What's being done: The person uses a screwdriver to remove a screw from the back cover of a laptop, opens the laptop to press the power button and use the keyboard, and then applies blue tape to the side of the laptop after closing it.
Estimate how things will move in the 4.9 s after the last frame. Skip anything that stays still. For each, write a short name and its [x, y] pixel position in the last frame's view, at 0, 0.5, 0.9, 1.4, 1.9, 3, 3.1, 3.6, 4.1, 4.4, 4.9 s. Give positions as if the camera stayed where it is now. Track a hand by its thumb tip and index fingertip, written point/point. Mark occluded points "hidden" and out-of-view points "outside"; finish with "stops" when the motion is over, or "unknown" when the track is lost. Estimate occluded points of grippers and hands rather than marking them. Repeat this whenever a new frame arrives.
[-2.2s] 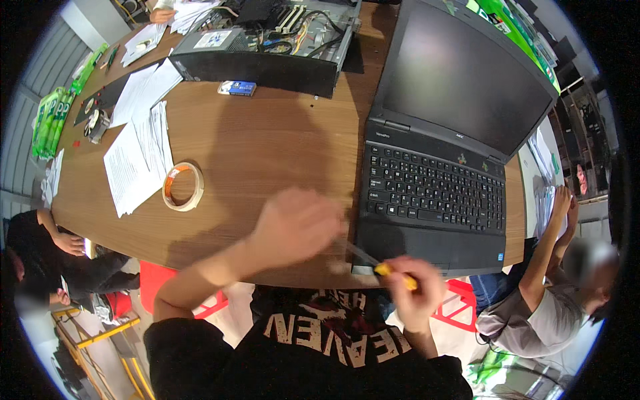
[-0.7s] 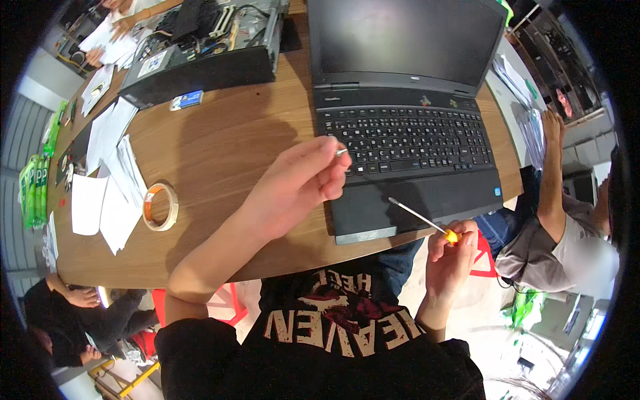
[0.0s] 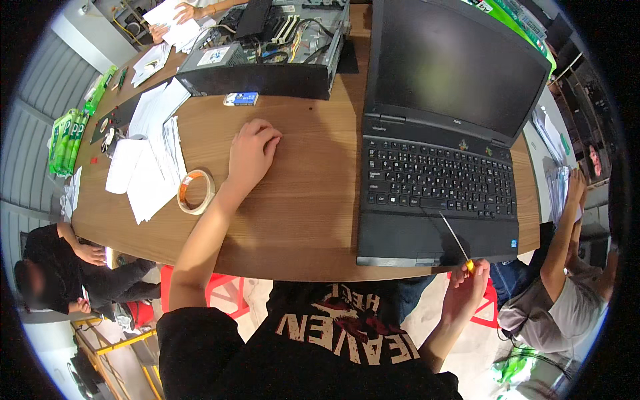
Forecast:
yellow-handled screwdriver: [462, 252] [463, 257] [462, 255] [462, 258] [460, 259] [473, 269] [489, 267] [474, 276] [478, 282] [481, 274] [478, 274]
left hand: [275, 138]/[275, 136] [294, 131]/[294, 127] [287, 129]/[278, 134] [284, 123]/[277, 121] [293, 125]/[291, 122] [287, 129]/[288, 126] [288, 126]/[289, 122] [281, 121]/[281, 116] [283, 123]/[283, 119] [288, 116]/[289, 112] [427, 19]/outside
right hand: [482, 268]/[478, 263] [482, 271]/[478, 270] [481, 268]/[476, 265] [481, 272]/[475, 269] [480, 274]/[475, 272] [480, 265]/[498, 254] [482, 270]/[496, 260] [493, 281]/[494, 277] [497, 280]/[494, 287] [498, 284]/[494, 290] [492, 289]/[488, 296]

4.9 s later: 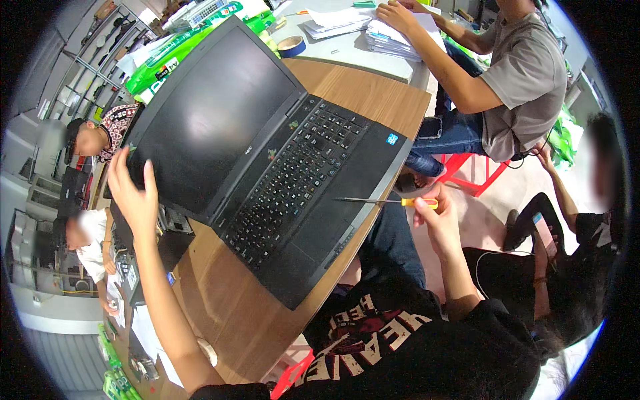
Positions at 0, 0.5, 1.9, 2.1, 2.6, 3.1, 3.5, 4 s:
black NEC laptop: [265, 165] [262, 165] [311, 196] [317, 197] [307, 181] [287, 138] [281, 117] [276, 108]
yellow-handled screwdriver: [394, 202] [398, 197] [376, 107] [376, 106] [355, 90] [335, 60] [329, 47] [218, 161]
left hand: [144, 161]/[127, 148] [150, 142]/[124, 148] [304, 291]/[249, 260] [319, 302]/[256, 269] [316, 275]/[253, 243] [301, 211]/[244, 188] [296, 179]/[242, 163] [293, 172]/[240, 161]
right hand: [420, 193]/[427, 198] [405, 216]/[397, 213] [392, 122]/[393, 125] [396, 121]/[391, 118] [376, 99]/[383, 104] [345, 64]/[352, 64] [336, 50]/[343, 47] [230, 158]/[236, 152]

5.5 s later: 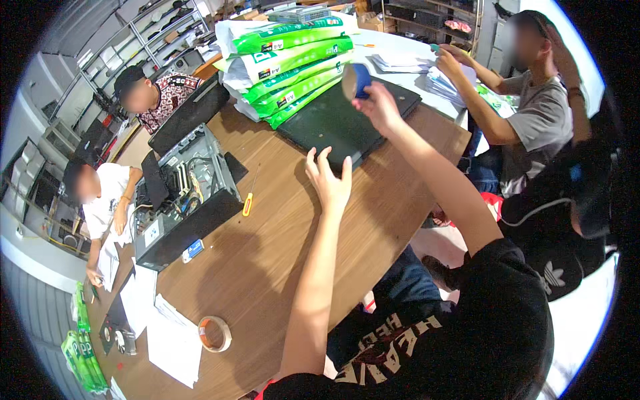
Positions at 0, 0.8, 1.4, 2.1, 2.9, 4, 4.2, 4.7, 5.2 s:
roll of blue tape: [356, 82] [243, 219] [238, 235] [256, 235] [295, 222] [280, 244] [275, 240] [265, 242] [276, 247]
left hand: [348, 162]/[327, 149] [229, 228]/[239, 218] [225, 234]/[225, 219] [239, 229]/[261, 221] [318, 240]/[312, 234] [271, 229]/[264, 231] [258, 227]/[252, 230] [239, 231]/[228, 223] [228, 235]/[228, 228]
right hand: [367, 87]/[362, 84] [257, 196]/[248, 204] [255, 230]/[247, 214] [255, 230]/[257, 226] [289, 156]/[291, 160] [276, 162]/[270, 180] [266, 211]/[265, 216] [264, 239]/[271, 238] [270, 242]/[273, 244]

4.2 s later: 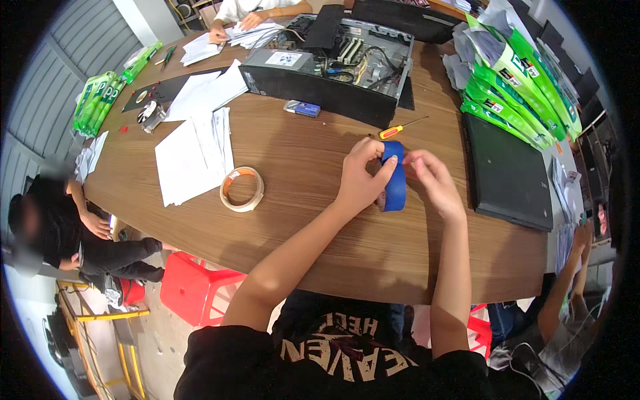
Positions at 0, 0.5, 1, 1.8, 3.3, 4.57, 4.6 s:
yellow-handled screwdriver: [401, 128] [401, 128] [401, 128] [401, 128] [431, 180] [400, 186] [400, 185]
roll of blue tape: [392, 186] [380, 176] [384, 190] [386, 186] [388, 195] [379, 193] [378, 193]
left hand: [391, 160]/[383, 156] [371, 143]/[370, 127] [357, 134]/[362, 129] [371, 134]/[373, 147] [370, 138]/[366, 156] [360, 135]/[360, 161] [360, 135]/[360, 161]
right hand: [413, 159]/[404, 159] [383, 174]/[386, 178] [386, 182]/[384, 185] [391, 145]/[385, 123] [448, 181]/[455, 169] [403, 198]/[407, 196] [402, 198]/[406, 196]

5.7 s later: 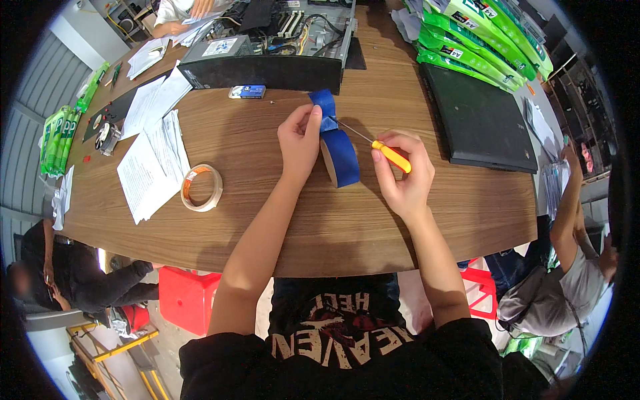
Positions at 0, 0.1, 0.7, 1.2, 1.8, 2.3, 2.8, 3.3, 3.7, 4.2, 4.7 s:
yellow-handled screwdriver: [374, 143] [375, 144] [388, 143] [395, 129] [398, 123] stops
roll of blue tape: [340, 158] [341, 158] [338, 157] [335, 167] [341, 187] [336, 192] [448, 164] [494, 167] [489, 164] [476, 177] [484, 172]
left hand: [317, 108]/[320, 109] [318, 108]/[320, 106] [321, 119]/[318, 103] [321, 121]/[322, 108] [365, 148]/[364, 113] [344, 149]/[364, 116] [347, 125]/[366, 121] [364, 134]/[379, 130] [386, 139]/[392, 131] [473, 125]/[477, 117] [470, 112]/[467, 109]
right hand: [376, 150]/[388, 140] [375, 151]/[389, 139] [393, 143]/[415, 131] [394, 140]/[391, 130] [372, 144]/[364, 122] [373, 147]/[370, 134] [488, 140]/[486, 131] [486, 117]/[486, 119] [477, 116]/[475, 117] [487, 135]/[485, 127] [483, 185]/[508, 165]

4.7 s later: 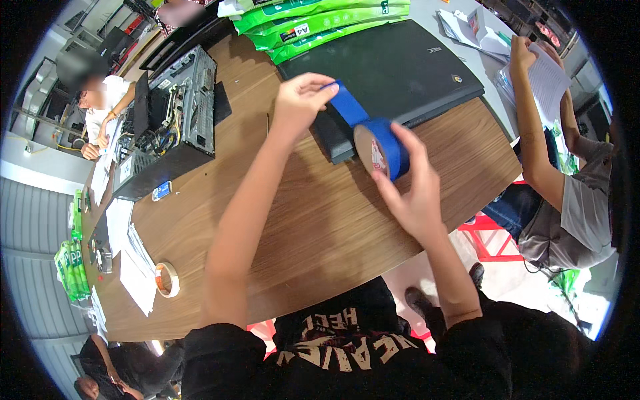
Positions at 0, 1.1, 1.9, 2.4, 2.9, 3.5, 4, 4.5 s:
roll of blue tape: [381, 149] [363, 116] [360, 153] [357, 149] [360, 144] [352, 149] [331, 131] [351, 146]
left hand: [335, 88]/[333, 85] [322, 85]/[321, 79] [323, 103]/[321, 97] [321, 104]/[320, 86] [325, 105]/[332, 99] [297, 124]/[325, 95] [309, 116]/[320, 96] [322, 143]/[342, 126]
right hand: [379, 171]/[399, 126] [344, 107]/[357, 86] [344, 164]/[356, 132] [339, 152]/[350, 123] [337, 143]/[349, 117] [333, 157]/[349, 123] [325, 163]/[351, 125] [342, 167]/[366, 128]

